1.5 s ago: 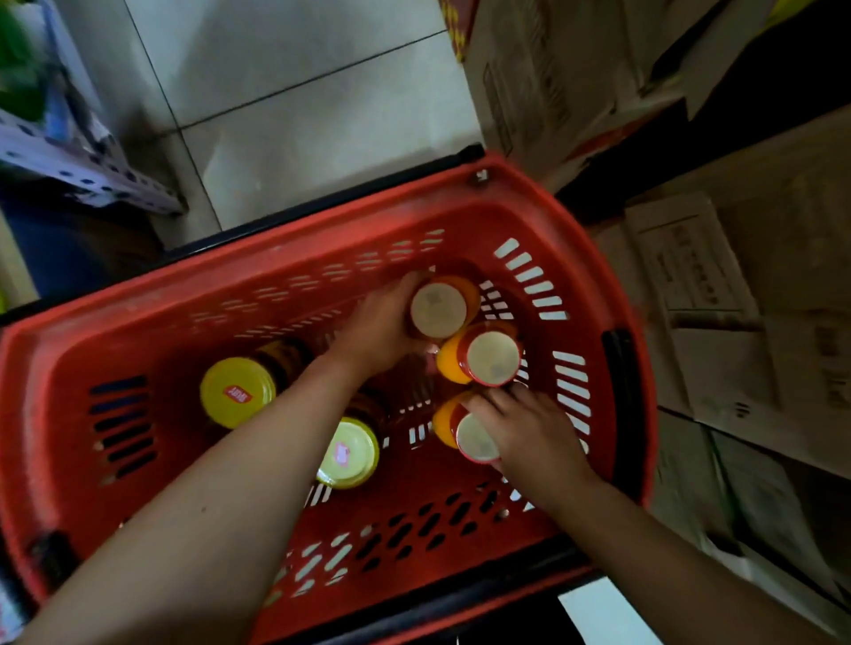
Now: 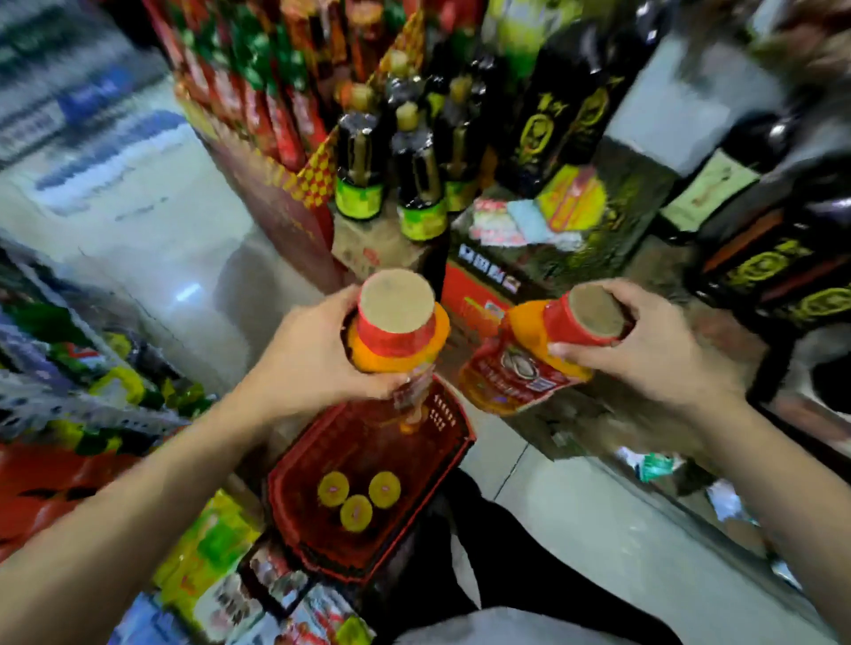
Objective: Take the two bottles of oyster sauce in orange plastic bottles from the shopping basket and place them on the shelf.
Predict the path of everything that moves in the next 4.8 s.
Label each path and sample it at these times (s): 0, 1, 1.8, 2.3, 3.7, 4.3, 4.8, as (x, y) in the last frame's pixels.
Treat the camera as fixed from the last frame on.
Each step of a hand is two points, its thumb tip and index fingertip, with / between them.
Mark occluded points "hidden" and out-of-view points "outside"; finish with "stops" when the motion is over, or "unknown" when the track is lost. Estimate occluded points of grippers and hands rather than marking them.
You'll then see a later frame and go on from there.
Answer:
orange oyster sauce bottle: (398, 343) hidden hidden hidden outside outside outside
orange oyster sauce bottle: (539, 352) hidden hidden hidden hidden outside outside

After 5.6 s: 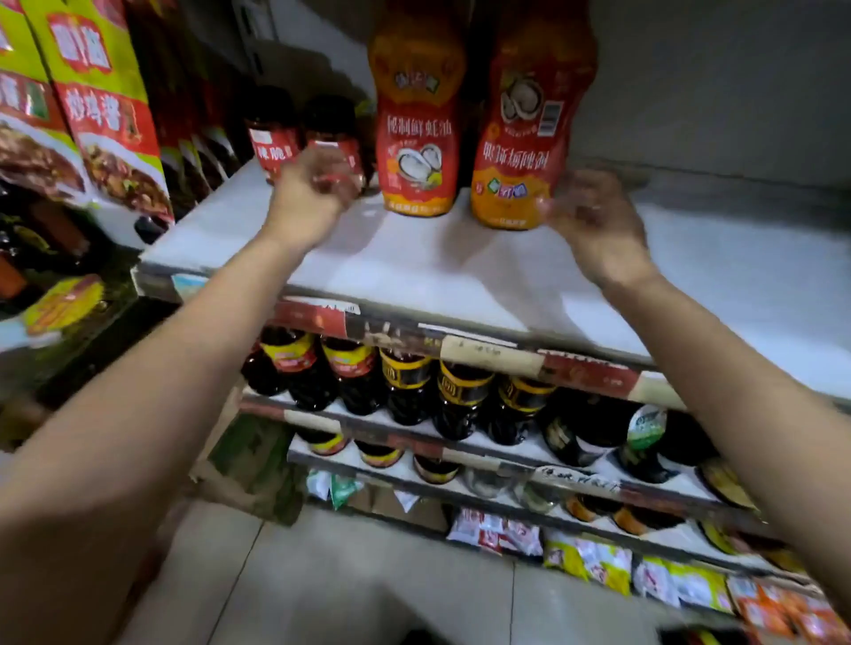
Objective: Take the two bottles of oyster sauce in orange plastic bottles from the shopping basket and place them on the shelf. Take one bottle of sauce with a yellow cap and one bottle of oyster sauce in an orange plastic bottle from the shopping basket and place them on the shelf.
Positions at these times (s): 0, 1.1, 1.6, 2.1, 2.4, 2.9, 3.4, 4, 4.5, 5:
orange oyster sauce bottle: hidden (68, 556) (68, 556) (68, 556) (68, 556) (68, 556) (52, 564) (4, 569) outside outside
left hand: (341, 185)/(347, 166) outside outside outside outside (45, 640)/(13, 644) outside/(23, 635) outside outside outside
right hand: (530, 198)/(556, 179) outside/(16, 571) outside outside (5, 604)/(2, 601) (69, 577)/(91, 533) (63, 578)/(63, 550) (11, 585)/(19, 555) outside outside

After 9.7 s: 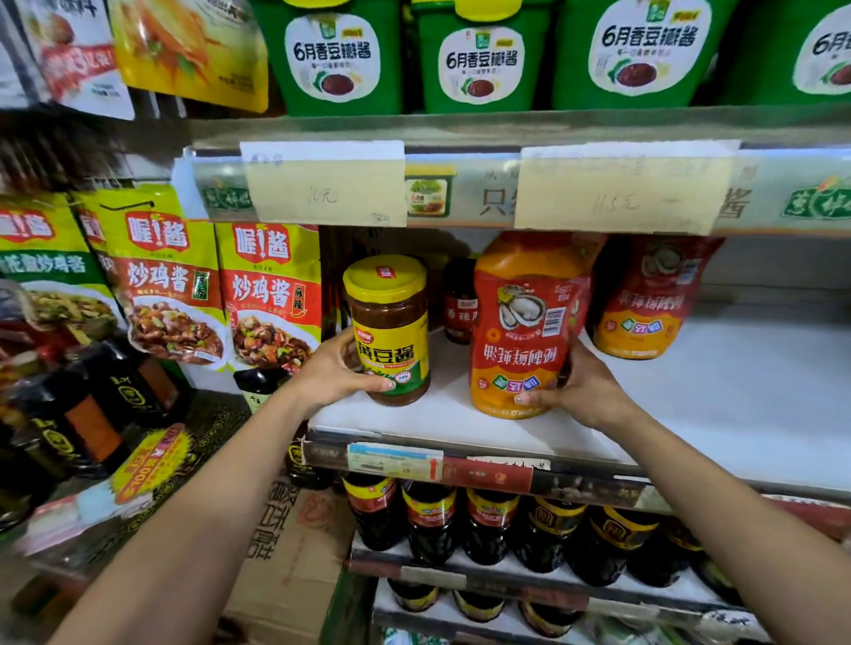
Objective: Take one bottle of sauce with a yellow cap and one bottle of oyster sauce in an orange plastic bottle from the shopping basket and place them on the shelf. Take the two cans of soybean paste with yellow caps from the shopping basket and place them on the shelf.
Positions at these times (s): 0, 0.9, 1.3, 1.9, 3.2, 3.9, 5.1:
orange oyster sauce bottle: (525, 323) (505, 318) (494, 320) hidden hidden hidden hidden
left hand: (397, 392)/(389, 336) (378, 384)/(377, 332) (351, 411)/(322, 346) outside outside outside outside
right hand: (512, 402)/(533, 330) (491, 393)/(523, 327) (484, 397)/(512, 335) (192, 644)/(162, 629) outside outside outside

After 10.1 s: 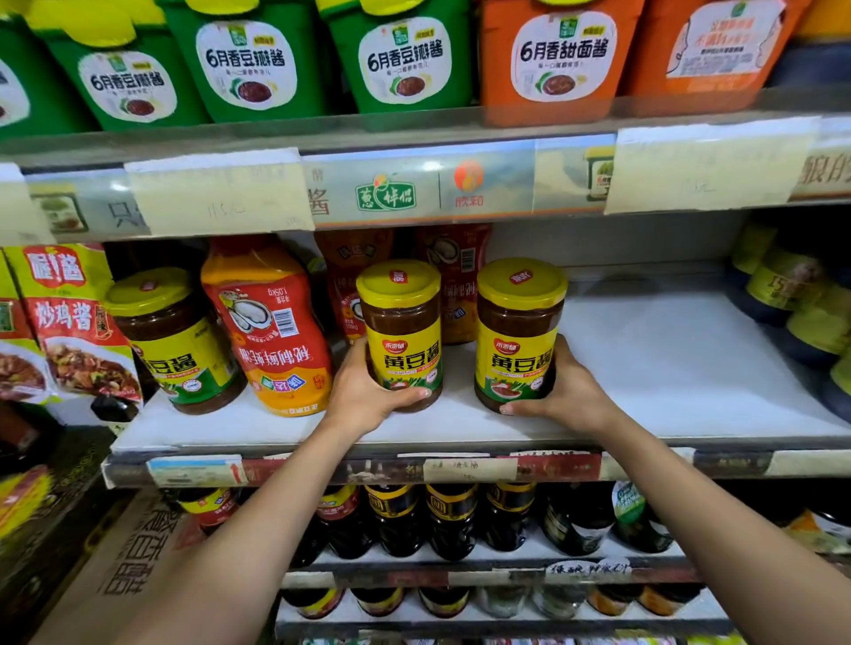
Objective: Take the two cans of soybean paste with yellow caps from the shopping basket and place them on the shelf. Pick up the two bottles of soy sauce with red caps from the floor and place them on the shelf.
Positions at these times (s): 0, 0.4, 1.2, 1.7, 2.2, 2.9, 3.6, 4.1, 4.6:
left hand: (430, 392)/(391, 336) (415, 403)/(384, 345) (415, 403)/(383, 346) (459, 524)/(465, 510) outside outside outside outside outside
right hand: (501, 411)/(525, 340) (493, 419)/(522, 347) (488, 418)/(515, 347) (713, 495)/(706, 472) outside outside outside outside outside

